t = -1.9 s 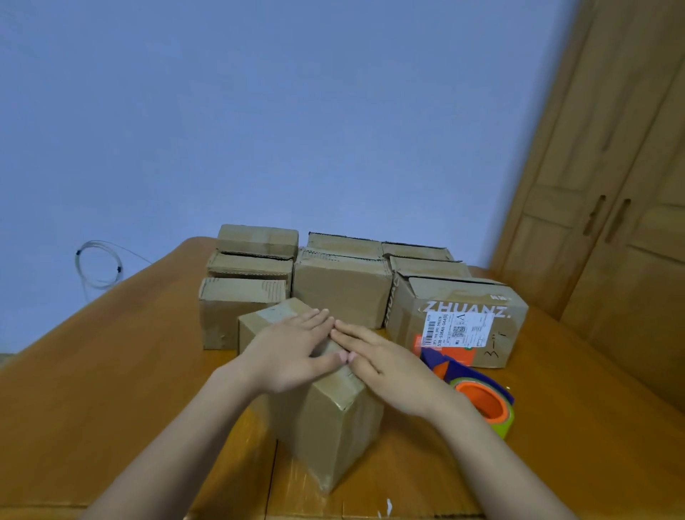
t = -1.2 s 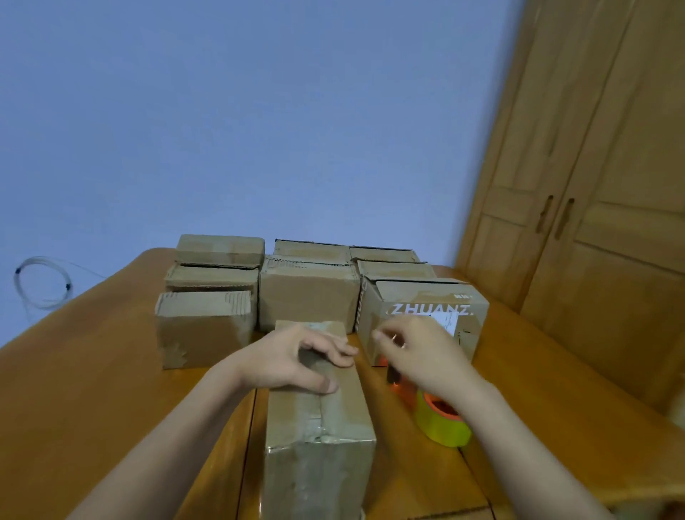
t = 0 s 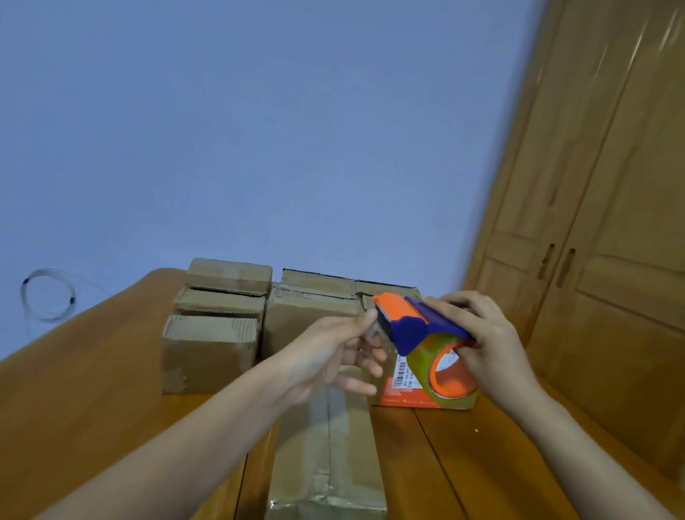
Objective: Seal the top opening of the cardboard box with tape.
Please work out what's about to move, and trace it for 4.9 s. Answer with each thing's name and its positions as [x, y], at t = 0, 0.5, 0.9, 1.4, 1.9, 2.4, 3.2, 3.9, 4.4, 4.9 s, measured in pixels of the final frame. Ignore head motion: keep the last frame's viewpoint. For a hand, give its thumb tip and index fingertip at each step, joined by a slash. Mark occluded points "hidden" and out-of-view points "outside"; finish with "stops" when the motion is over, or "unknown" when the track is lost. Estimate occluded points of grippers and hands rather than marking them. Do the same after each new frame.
long taped cardboard box: [326, 456] [326, 456] [326, 456] [326, 456] [326, 456] [326, 456] [326, 456] [326, 456] [278, 441] [270, 437]
blue and orange tape dispenser with roll: [428, 343] [410, 339] [403, 342] [443, 362] [440, 365] [435, 382] [405, 413] [405, 420] [390, 451] [388, 463]
left hand: [379, 310]/[378, 345] [352, 305]/[372, 350] [346, 317]/[344, 339] [275, 332]/[262, 352] [275, 338]/[262, 363] [271, 349]/[258, 373] [288, 367]/[285, 398] [290, 345]/[291, 355] [357, 377]/[322, 333] [354, 397]/[333, 323]
right hand: [453, 343]/[427, 289] [432, 336]/[411, 290] [416, 346]/[391, 294] [451, 367]/[428, 317] [457, 379]/[432, 328] [450, 391]/[423, 342] [423, 429]/[399, 373] [428, 440]/[405, 378] [398, 512]/[395, 412] [403, 466]/[373, 394]

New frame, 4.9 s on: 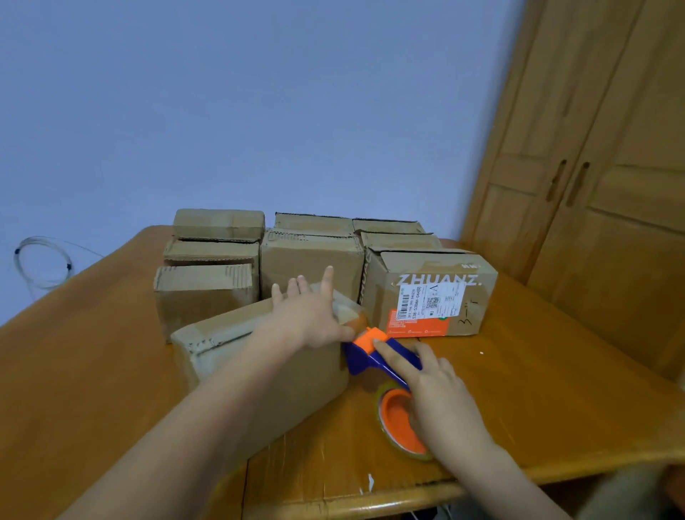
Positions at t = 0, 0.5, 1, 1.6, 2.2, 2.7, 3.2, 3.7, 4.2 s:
long taped cardboard box: [273, 373] [269, 369] [267, 371] [255, 362] stops
blue and orange tape dispenser with roll: [394, 388] [405, 367] [419, 393] [441, 381] stops
left hand: [356, 330]/[329, 260] [362, 321]/[328, 258] [362, 319]/[328, 258] [343, 369]/[346, 272] [351, 364]/[338, 290] [351, 368]/[340, 290] [346, 357]/[340, 287] [343, 366]/[339, 291] [344, 357]/[338, 295]
right hand: [410, 389]/[376, 325] [401, 337]/[365, 310] [406, 353]/[384, 353] [453, 365]/[418, 340] [364, 369]/[340, 312] [347, 389]/[335, 324] [335, 308]/[330, 305] [340, 313]/[336, 307] [348, 347]/[342, 310]

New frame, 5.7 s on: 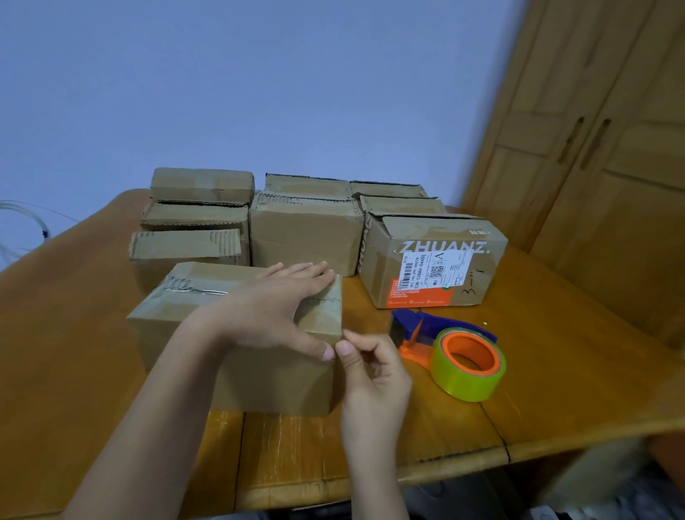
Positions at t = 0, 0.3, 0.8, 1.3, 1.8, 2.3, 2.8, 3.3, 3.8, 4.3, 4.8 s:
long taped cardboard box: [238, 337] [237, 338] [237, 338] [239, 339] [239, 339] [236, 343] [236, 348] [278, 329] [313, 297] [313, 289] [316, 275]
left hand: [332, 355]/[341, 264] [335, 356]/[341, 264] [338, 360]/[340, 265] [337, 359]/[339, 264] [338, 352]/[340, 263] [315, 265]/[320, 239] [240, 352]/[234, 265] [297, 325]/[269, 261] [323, 286]/[295, 246] [327, 284]/[301, 230] [329, 274]/[290, 259]
right hand: [336, 339]/[337, 330] [337, 344]/[342, 325] [336, 345]/[343, 329] [339, 339]/[339, 340] [316, 351]/[342, 257] [344, 294]/[347, 261] [267, 340]/[277, 296] [311, 317]/[312, 285] [344, 281]/[338, 257] [349, 275]/[339, 254] [348, 257]/[339, 234]

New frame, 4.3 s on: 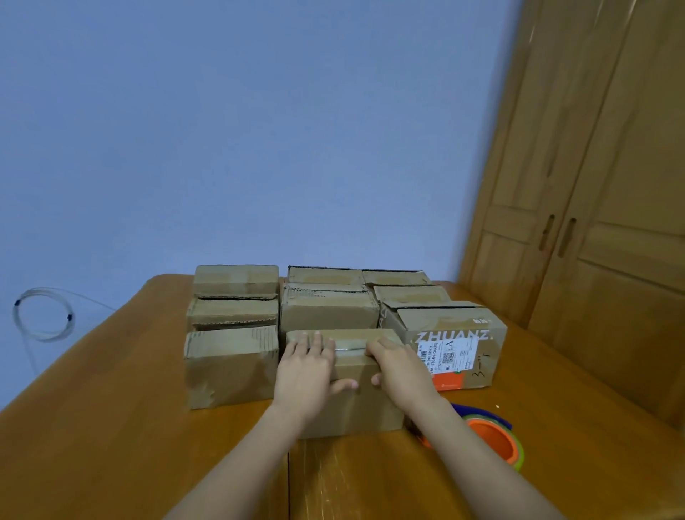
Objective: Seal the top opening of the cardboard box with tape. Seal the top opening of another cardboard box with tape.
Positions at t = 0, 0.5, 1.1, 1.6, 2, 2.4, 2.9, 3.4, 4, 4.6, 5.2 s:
long taped cardboard box: [345, 383] [345, 366] [349, 355] [349, 354] stops
small worn cardboard box: [231, 367] [231, 367] [231, 367] [231, 367] [231, 367] [234, 363] [235, 362] [231, 381] [280, 440] [347, 438] [346, 434]
left hand: [358, 378]/[331, 327] [356, 366]/[318, 350] [355, 349]/[319, 342] [357, 357]/[327, 333] [272, 316]/[276, 328] [238, 317]/[239, 318] [224, 339]/[233, 347] [229, 333]/[231, 349] [266, 379]/[273, 357] [348, 376]/[343, 365] [331, 372]/[335, 346]
right hand: [376, 369]/[365, 349] [372, 350]/[362, 328] [365, 344]/[361, 321] [368, 342]/[360, 322] [350, 329]/[353, 302] [260, 331]/[258, 307] [244, 368]/[246, 327] [243, 380]/[244, 341] [290, 436]/[286, 384] [351, 436]/[344, 380] [470, 430]/[449, 406]

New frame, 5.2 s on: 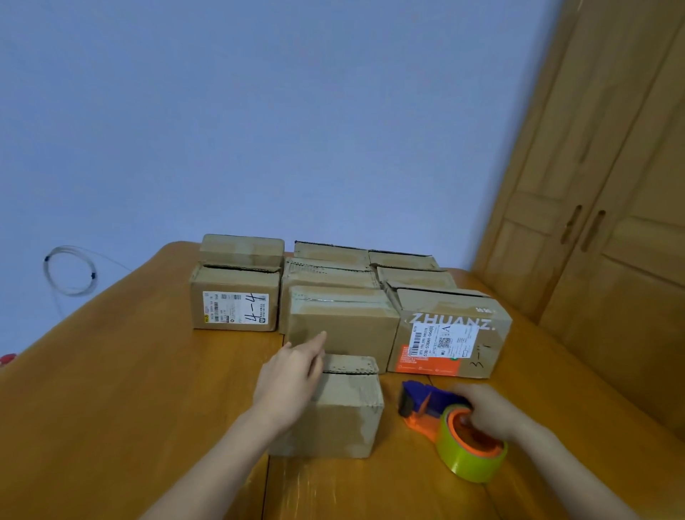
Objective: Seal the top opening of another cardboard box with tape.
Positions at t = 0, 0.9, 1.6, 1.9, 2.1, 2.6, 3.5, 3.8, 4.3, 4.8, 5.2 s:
blue and orange tape dispenser with roll: [454, 428] [412, 343] [416, 354] [410, 355] [408, 350] [410, 349] [413, 357] [412, 350] [414, 341] [405, 337] [417, 326]
left hand: [318, 347]/[326, 322] [375, 322]/[353, 268] [310, 271]/[326, 271] [331, 298]/[346, 284] [328, 290]/[343, 319] [354, 299]/[352, 320] [350, 319]/[357, 335] [347, 327]/[356, 339] [364, 303]/[371, 336] [359, 346]/[359, 361] [338, 312]/[344, 354]
right hand: [459, 418]/[440, 392] [413, 336]/[409, 318] [422, 347]/[416, 324] [417, 345]/[414, 320] [420, 337]/[410, 317] [432, 336]/[415, 308] [442, 342]/[423, 314] [438, 337]/[425, 309] [446, 332]/[429, 303] [423, 333]/[417, 299] [433, 321]/[429, 289]

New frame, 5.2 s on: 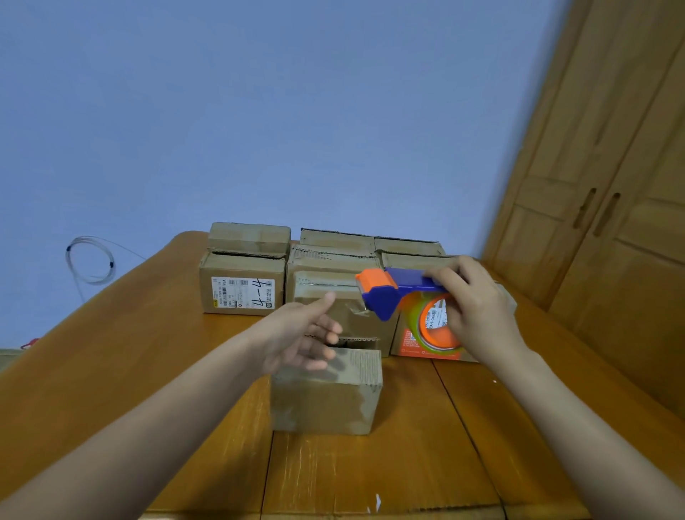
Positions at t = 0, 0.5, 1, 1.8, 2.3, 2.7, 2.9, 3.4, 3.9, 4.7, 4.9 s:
blue and orange tape dispenser with roll: [414, 307] [408, 310] [403, 317] [400, 314] [448, 332] [470, 334] [472, 335] [469, 355] [435, 338] [414, 355] [415, 359]
left hand: [336, 293]/[342, 334] [360, 313]/[360, 324] [346, 321]/[339, 327] [342, 309]/[346, 321] [271, 318]/[268, 332] [274, 302]/[278, 313] [281, 301]/[282, 307] [282, 316]/[289, 328] [263, 320]/[269, 323] [248, 337]/[240, 345] [243, 330]/[257, 336]
right hand: [432, 303]/[427, 271] [425, 306]/[420, 270] [432, 304]/[417, 276] [427, 311]/[407, 260] [470, 338]/[455, 295] [490, 339]/[479, 298] [493, 339]/[481, 299] [499, 360]/[477, 323] [467, 340]/[445, 307] [442, 358]/[420, 325] [442, 365]/[422, 328]

